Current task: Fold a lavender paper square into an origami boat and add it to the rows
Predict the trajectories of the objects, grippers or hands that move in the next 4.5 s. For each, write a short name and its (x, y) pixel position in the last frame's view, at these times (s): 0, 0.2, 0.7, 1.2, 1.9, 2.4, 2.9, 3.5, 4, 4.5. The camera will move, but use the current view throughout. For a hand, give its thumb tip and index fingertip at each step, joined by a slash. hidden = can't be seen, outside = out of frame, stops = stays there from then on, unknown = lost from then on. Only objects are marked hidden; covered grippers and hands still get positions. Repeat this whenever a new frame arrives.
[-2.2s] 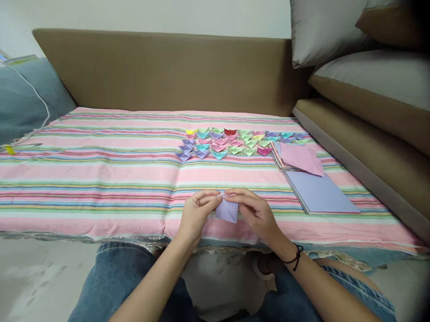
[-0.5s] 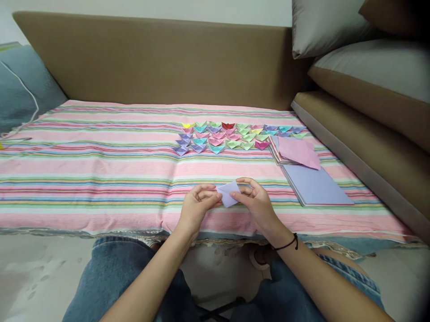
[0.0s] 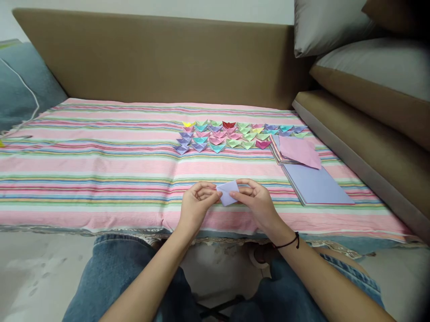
folded lavender paper: (228, 192) (227, 193) (229, 192) (230, 191) (227, 193) (229, 198) (233, 204) (233, 193) (230, 200) (223, 196)
left hand: (224, 193)/(216, 188) (224, 193)/(215, 188) (228, 196)/(214, 186) (234, 202)/(224, 196) (234, 205)/(226, 195) (227, 196)/(222, 199) (233, 201)/(227, 201) (232, 200)/(224, 201) (229, 196)/(227, 199) (219, 188)/(217, 192)
right hand: (231, 193)/(235, 184) (230, 194)/(232, 185) (232, 191)/(238, 182) (233, 191)/(240, 179) (230, 195)/(238, 179) (228, 197)/(231, 187) (229, 193)/(231, 197) (232, 188)/(232, 189) (228, 196)/(231, 193) (222, 203)/(231, 189)

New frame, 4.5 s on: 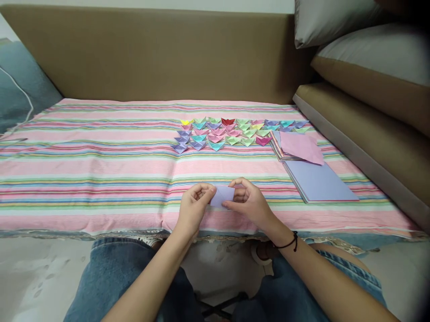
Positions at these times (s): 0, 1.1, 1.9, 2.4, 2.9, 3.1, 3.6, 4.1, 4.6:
folded lavender paper: (222, 196) (227, 191) (226, 199) (224, 204) (227, 203) (228, 203) (229, 205) (230, 204) (223, 197)
left hand: (219, 188)/(217, 192) (231, 200)/(223, 207) (228, 196)/(226, 194) (227, 196)/(226, 198) (228, 199)/(224, 200) (230, 199)/(227, 201) (229, 197)/(228, 201) (228, 196)/(226, 199) (222, 189)/(219, 192)
right hand: (222, 204)/(231, 188) (234, 188)/(235, 179) (229, 195)/(227, 188) (227, 198)/(225, 187) (228, 198)/(229, 196) (228, 197)/(229, 197) (228, 196)/(229, 199) (232, 191)/(235, 195) (228, 198)/(231, 195)

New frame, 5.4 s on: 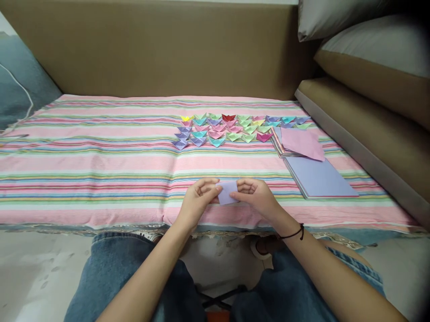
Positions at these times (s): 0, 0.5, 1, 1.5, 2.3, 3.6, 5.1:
folded lavender paper: (228, 191) (224, 201) (224, 198) (224, 200) (224, 198) (224, 194) (224, 198)
left hand: (224, 188)/(221, 183) (222, 191)/(213, 183) (218, 198)/(222, 193) (228, 213)/(227, 198) (227, 208)/(227, 200) (224, 202)/(229, 199) (215, 200)/(217, 201)
right hand: (229, 195)/(234, 189) (225, 204)/(226, 192) (227, 199)/(223, 192) (231, 196)/(224, 192) (235, 197)/(225, 195) (233, 198)/(224, 196) (229, 195)/(227, 197)

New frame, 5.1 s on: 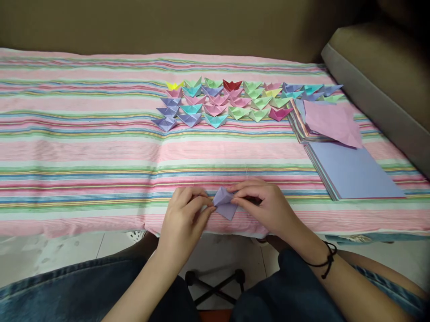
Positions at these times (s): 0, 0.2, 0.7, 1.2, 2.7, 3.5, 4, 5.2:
left hand: (212, 206)/(216, 207) (210, 202)/(214, 205) (203, 202)/(210, 208) (211, 204)/(214, 207) (224, 203)/(228, 197) (218, 200)/(223, 192) (220, 207)/(227, 193) (220, 190)/(225, 191)
right hand: (233, 198)/(230, 202) (232, 198)/(229, 202) (233, 198)/(230, 202) (232, 198)/(229, 202) (234, 198)/(234, 200) (230, 192)/(236, 198) (232, 191)/(237, 193) (230, 191)/(227, 190)

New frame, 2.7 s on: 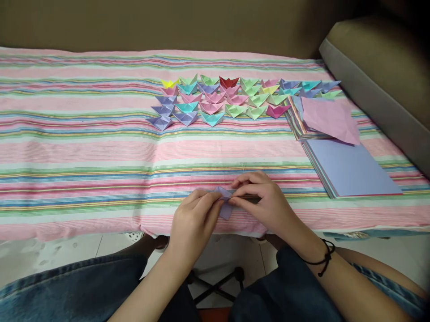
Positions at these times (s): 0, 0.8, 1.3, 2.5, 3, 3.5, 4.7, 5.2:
folded lavender paper: (224, 202) (224, 203) (224, 203) (223, 204) (236, 198) stops
left hand: (220, 203)/(224, 197) (214, 200)/(220, 192) (217, 207)/(223, 193) (216, 190)/(222, 191) (229, 191)/(229, 184) (226, 190)/(226, 184) stops
right hand: (230, 198)/(230, 200) (226, 192)/(233, 197) (229, 190)/(234, 193) (227, 191)/(224, 189) (236, 190)/(234, 181) (235, 185)/(237, 184) (231, 182)/(229, 180) (233, 182)/(233, 184)

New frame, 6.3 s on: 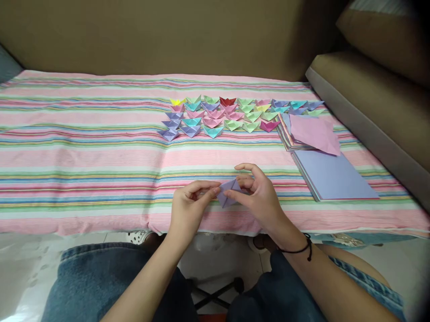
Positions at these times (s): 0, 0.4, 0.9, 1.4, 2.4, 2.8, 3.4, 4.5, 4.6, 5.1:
folded lavender paper: (228, 192) (226, 192) (228, 193) (228, 195) (227, 200) (225, 199) (224, 190) (222, 194) (220, 193) (219, 192)
left hand: (221, 188)/(220, 185) (218, 186)/(218, 183) (219, 187)/(220, 186) (221, 189)/(222, 187) (223, 192)/(224, 190) (223, 189)/(223, 180) (223, 189)/(221, 184) (224, 193)/(201, 182) (222, 192)/(198, 181) (222, 191)/(200, 177)
right hand: (223, 192)/(236, 170) (221, 196)/(233, 169) (219, 200)/(229, 171) (218, 206)/(226, 168) (221, 201)/(228, 165) (225, 193)/(229, 184) (227, 184)/(230, 179) (223, 194)/(228, 179) (224, 192)/(229, 177) (225, 192)/(226, 181)

